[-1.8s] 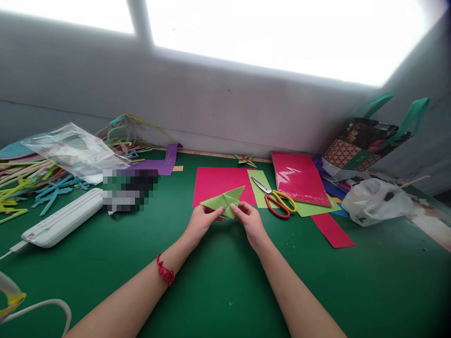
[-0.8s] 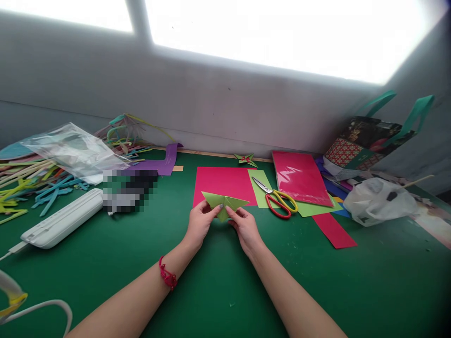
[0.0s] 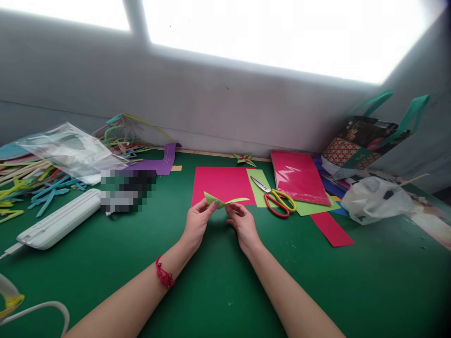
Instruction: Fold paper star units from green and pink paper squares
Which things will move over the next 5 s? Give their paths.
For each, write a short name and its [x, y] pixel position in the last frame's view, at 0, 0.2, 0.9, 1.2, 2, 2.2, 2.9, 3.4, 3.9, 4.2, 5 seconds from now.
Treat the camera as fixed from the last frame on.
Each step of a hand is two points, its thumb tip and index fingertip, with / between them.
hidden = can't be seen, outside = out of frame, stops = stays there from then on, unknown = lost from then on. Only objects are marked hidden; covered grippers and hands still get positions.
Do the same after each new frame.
left hand: [217, 203]/[220, 198] [224, 208]/[226, 208] [218, 203]/[213, 194] [217, 203]/[214, 198] [216, 201]/[218, 199] [220, 205]/[218, 203] [214, 201]/[215, 204] [210, 198]/[213, 202] [214, 200]/[217, 204] [216, 201]/[218, 206] [218, 202]/[219, 206]
right hand: [229, 209]/[229, 205] [230, 208]/[230, 201] [230, 208]/[227, 199] [229, 209]/[230, 202] [229, 210]/[230, 203] [229, 209]/[231, 201] [228, 209]/[229, 204] [227, 209]/[227, 210] [225, 214]/[227, 217] [227, 214]/[228, 217] [230, 209]/[231, 213]

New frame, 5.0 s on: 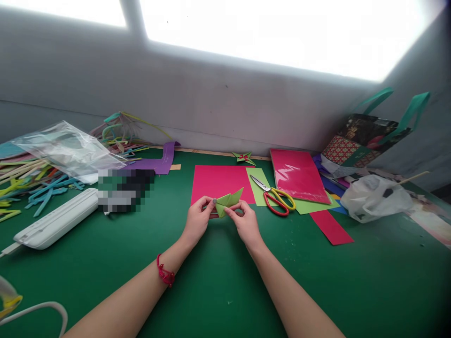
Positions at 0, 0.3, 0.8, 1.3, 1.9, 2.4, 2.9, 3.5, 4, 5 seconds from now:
left hand: [217, 200]/[218, 205] [216, 201]/[217, 205] [213, 200]/[215, 205] [220, 204]/[217, 205] [221, 208]/[217, 209] [222, 209]/[217, 210] [219, 206]/[215, 205] [225, 208]/[224, 209] [225, 208]/[226, 207] [226, 209]/[228, 209]
right hand: [229, 208]/[230, 212] [228, 207]/[233, 201] [227, 208]/[227, 212] [229, 206]/[228, 210] [227, 208]/[225, 207] [229, 208]/[227, 209] [229, 206]/[225, 210] [232, 206]/[229, 215] [229, 207]/[230, 216] [232, 205]/[229, 208]

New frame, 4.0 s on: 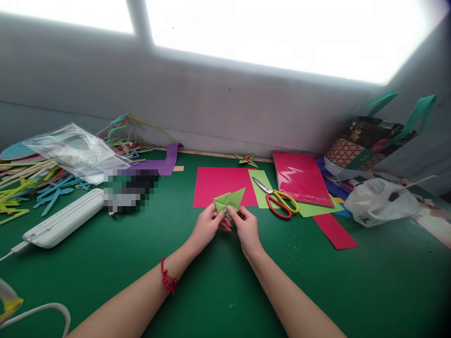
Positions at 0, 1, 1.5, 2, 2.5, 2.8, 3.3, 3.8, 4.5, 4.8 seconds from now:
folded green origami paper: [229, 201] [231, 203] [228, 203] [234, 205] [226, 209] [228, 211] [226, 206] stops
left hand: [228, 210]/[229, 209] [229, 211]/[231, 212] [231, 212]/[231, 210] [220, 201]/[227, 203] [225, 206]/[226, 204] [229, 212]/[231, 209] [227, 212]/[230, 205] [230, 213]/[228, 203] [220, 203]/[227, 206] [217, 202]/[227, 205]
right hand: [232, 209]/[233, 218] [235, 207]/[232, 210] [234, 207]/[231, 211] [247, 206]/[237, 201] [241, 214]/[235, 204] [239, 220]/[236, 214] [237, 210]/[235, 209] [233, 209]/[234, 197] [231, 211]/[230, 201] [233, 210]/[231, 200]

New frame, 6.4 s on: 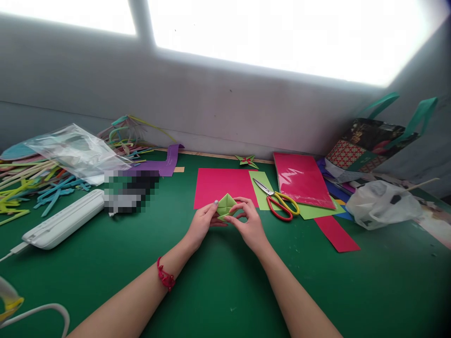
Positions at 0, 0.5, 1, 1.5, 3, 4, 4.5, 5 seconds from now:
left hand: [219, 203]/[227, 206] [215, 199]/[224, 202] [218, 203]/[226, 205] [221, 204]/[229, 206] [231, 215]/[231, 206] [228, 214]/[230, 209] [228, 213]/[225, 214] [226, 209]/[228, 209]
right hand: [229, 217]/[231, 212] [233, 213]/[232, 216] [233, 212]/[233, 215] stops

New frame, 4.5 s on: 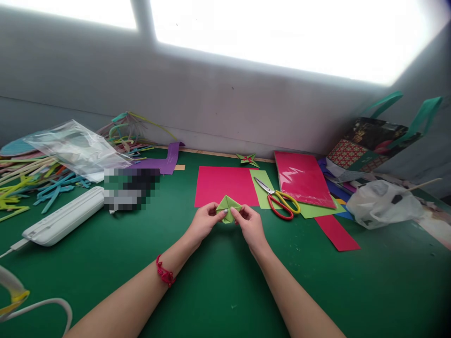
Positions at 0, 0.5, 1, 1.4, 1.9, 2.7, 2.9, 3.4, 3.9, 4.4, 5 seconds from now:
folded green origami paper: [228, 208] [231, 205] [229, 206] [231, 206] [232, 205] [226, 201] [228, 202] [229, 202] [228, 207] [234, 202] [233, 208]
left hand: [229, 211]/[226, 213] [228, 207]/[229, 207] [227, 209]/[225, 212] [225, 208]/[225, 210] [225, 208]/[223, 213] [219, 202]/[217, 211] [223, 205]/[221, 214] [226, 207]/[226, 213] [226, 206]/[229, 212] [225, 206]/[228, 212] [224, 206]/[221, 209]
right hand: [235, 209]/[236, 216] [236, 208]/[237, 215] [235, 210]/[234, 216] [236, 209]/[235, 214] [232, 211]/[232, 212] [227, 213]/[227, 215] [234, 209]/[234, 215] [233, 211]/[234, 219] [230, 212]/[230, 220] [233, 210]/[230, 212] [246, 205]/[240, 195]

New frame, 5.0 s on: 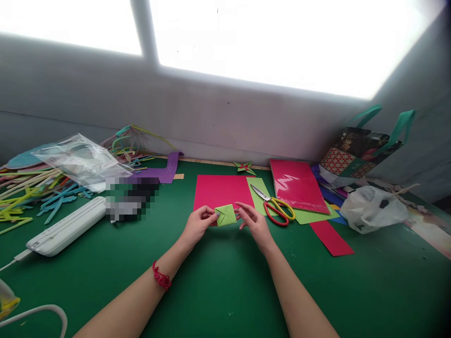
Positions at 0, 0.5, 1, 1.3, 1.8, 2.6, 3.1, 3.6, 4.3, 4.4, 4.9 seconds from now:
folded green origami paper: [225, 215] [246, 200] [229, 184] stops
large pink paper sheet: [223, 193] [223, 193] [223, 193] [223, 194] [227, 195] [224, 217] [224, 222] [230, 228] [227, 227] [230, 231] [237, 233]
left hand: [221, 214]/[218, 217] [218, 224]/[220, 209] unknown
right hand: [242, 213]/[236, 203] [252, 205]/[255, 200] [240, 196]/[243, 189] [232, 193]/[235, 183] [273, 207]/[277, 197] [228, 202]/[230, 194] [247, 215]/[241, 204] [285, 216]/[279, 205] [261, 235]/[254, 236] [266, 234]/[261, 235] [257, 233]/[259, 239]

